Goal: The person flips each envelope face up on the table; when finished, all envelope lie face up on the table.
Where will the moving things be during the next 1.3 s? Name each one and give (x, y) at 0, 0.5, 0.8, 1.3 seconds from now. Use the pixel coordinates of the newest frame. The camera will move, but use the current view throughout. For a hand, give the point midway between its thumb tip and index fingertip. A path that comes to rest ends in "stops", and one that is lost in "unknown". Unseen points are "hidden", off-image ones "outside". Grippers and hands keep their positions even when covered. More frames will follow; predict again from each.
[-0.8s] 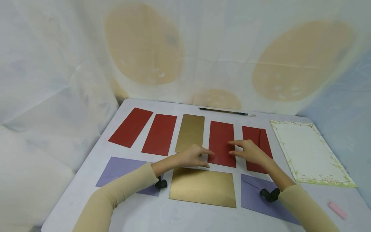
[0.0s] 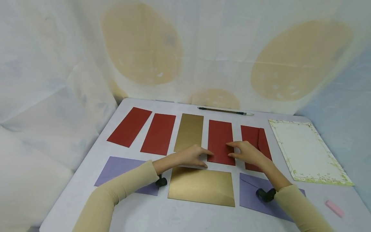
left hand: (211, 161) (195, 155) (185, 150) (184, 146)
right hand: (228, 149) (222, 134) (211, 129) (198, 126)

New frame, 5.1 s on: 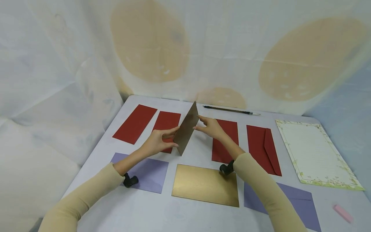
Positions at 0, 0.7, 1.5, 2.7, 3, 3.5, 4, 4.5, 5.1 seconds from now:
gold envelope: (187, 129) (191, 131) (193, 134) stops
left hand: (179, 137) (180, 141) (183, 145) (175, 146) (165, 146) (158, 143) stops
right hand: (196, 121) (199, 134) (201, 136) (197, 134) (189, 130) (176, 131) (174, 133) (176, 127) (171, 120)

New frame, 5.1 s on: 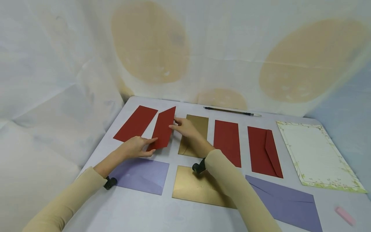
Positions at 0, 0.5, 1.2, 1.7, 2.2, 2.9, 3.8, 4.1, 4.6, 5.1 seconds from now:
left hand: (157, 146) (158, 144) (156, 144) (157, 137) (156, 137) (147, 132) (150, 142) (148, 142) (152, 146) (152, 147)
right hand: (172, 121) (173, 116) (171, 113) (168, 112) (166, 112) (165, 137) (170, 144) stops

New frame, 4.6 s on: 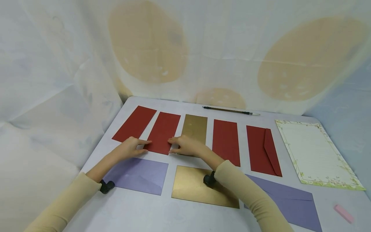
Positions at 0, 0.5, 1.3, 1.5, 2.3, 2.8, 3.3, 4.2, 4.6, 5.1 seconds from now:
left hand: (151, 147) (151, 148) (127, 139) (127, 139) (130, 143) (131, 142) (133, 141) (132, 140) (132, 136) (130, 132)
right hand: (170, 146) (171, 146) (153, 131) (147, 133) (141, 141) (142, 141) (143, 142) (145, 135) (144, 128) (138, 122)

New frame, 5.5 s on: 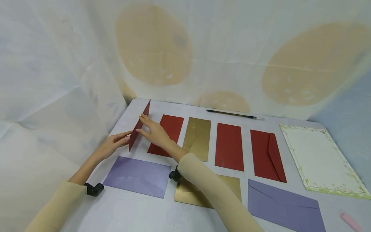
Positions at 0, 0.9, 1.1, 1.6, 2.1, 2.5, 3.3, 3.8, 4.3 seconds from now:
red envelope: (139, 125) (135, 124) (131, 123) (131, 125) (134, 129) (137, 130) stops
left hand: (131, 135) (128, 134) (122, 133) (120, 135) (122, 140) (121, 140) (129, 145) (129, 144) (133, 146)
right hand: (139, 123) (137, 131) (137, 135) (136, 147) (141, 148) (142, 147) (143, 151) (143, 150) (148, 150)

